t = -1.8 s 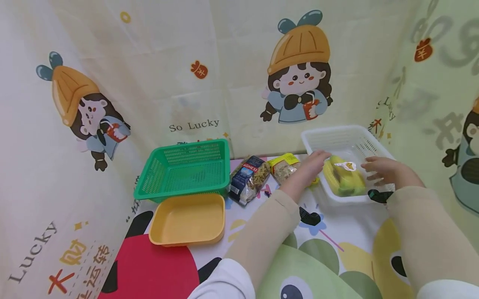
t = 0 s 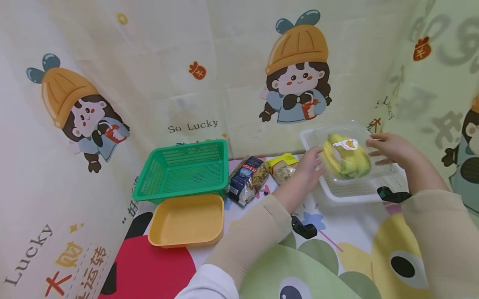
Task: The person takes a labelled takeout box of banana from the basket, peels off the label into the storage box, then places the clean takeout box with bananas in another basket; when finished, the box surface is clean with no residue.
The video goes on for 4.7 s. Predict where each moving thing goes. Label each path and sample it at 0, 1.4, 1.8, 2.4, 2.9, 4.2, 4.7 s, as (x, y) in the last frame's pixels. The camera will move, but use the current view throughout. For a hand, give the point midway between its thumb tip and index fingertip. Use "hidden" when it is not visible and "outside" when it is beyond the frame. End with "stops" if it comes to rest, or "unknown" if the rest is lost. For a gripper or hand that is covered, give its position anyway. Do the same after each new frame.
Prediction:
clear plastic takeout box of bananas: (347, 154) (273, 200) (268, 202) (269, 213) (270, 219) (270, 220) hidden
small white and yellow sticker label: (347, 145) (274, 194) (270, 197) (268, 210) (269, 214) stops
left hand: (324, 148) (246, 174) (239, 182) (233, 200) (236, 207) (236, 207) unknown
right hand: (371, 137) (277, 174) (280, 174) (298, 188) unknown

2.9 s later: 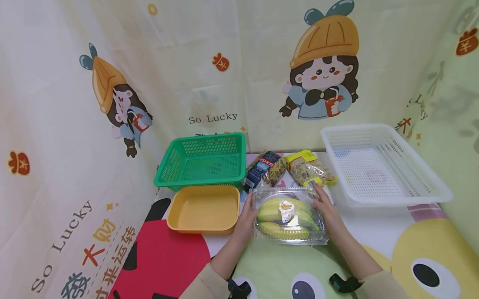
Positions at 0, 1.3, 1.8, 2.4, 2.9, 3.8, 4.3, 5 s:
small white and yellow sticker label: (287, 211) (286, 210) (286, 211) (286, 210) (286, 207) (290, 206) (292, 205) (293, 199)

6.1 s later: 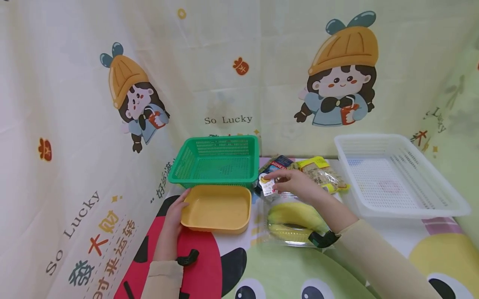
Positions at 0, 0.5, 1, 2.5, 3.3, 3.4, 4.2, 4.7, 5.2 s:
small white and yellow sticker label: (267, 184) (231, 187) (207, 196) (199, 209) (204, 211) stops
right hand: (269, 184) (233, 187) (207, 196) (199, 208) (204, 211) (205, 211) (210, 208) (210, 205) (240, 188)

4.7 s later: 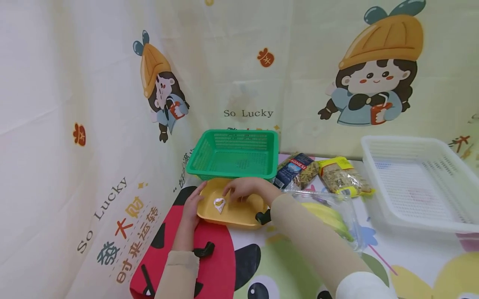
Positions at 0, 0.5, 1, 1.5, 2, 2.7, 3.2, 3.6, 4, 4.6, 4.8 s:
clear plastic takeout box of bananas: (322, 219) (322, 219) (322, 219) (322, 219) (322, 219) (323, 223) (323, 223) (324, 221) (322, 212) (297, 182) (287, 174)
left hand: (204, 190) (199, 189) (226, 186) (274, 196) (282, 199) (282, 201) (282, 202) (281, 199) (276, 189) (253, 165) (246, 158)
right hand: (226, 200) (259, 186) (322, 189) (352, 196) (364, 200) (358, 205) (357, 205) (361, 203) (361, 192) (336, 169) (327, 161)

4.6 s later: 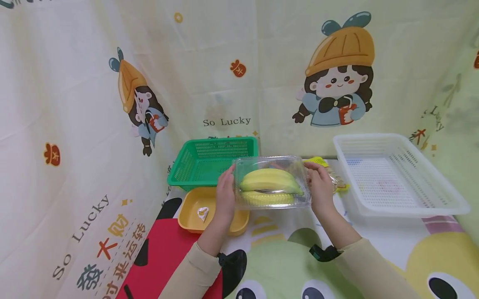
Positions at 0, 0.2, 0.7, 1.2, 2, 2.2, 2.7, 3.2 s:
clear plastic takeout box of bananas: (271, 183) (262, 176) (247, 163) (231, 158) (223, 161) (223, 162) (222, 163) (221, 165)
left hand: (231, 169) (224, 164) (210, 156) (198, 147) (193, 152) (194, 154) stops
right hand: (308, 168) (300, 161) (281, 150) (265, 142) (249, 146) (248, 147) (242, 147) (239, 149)

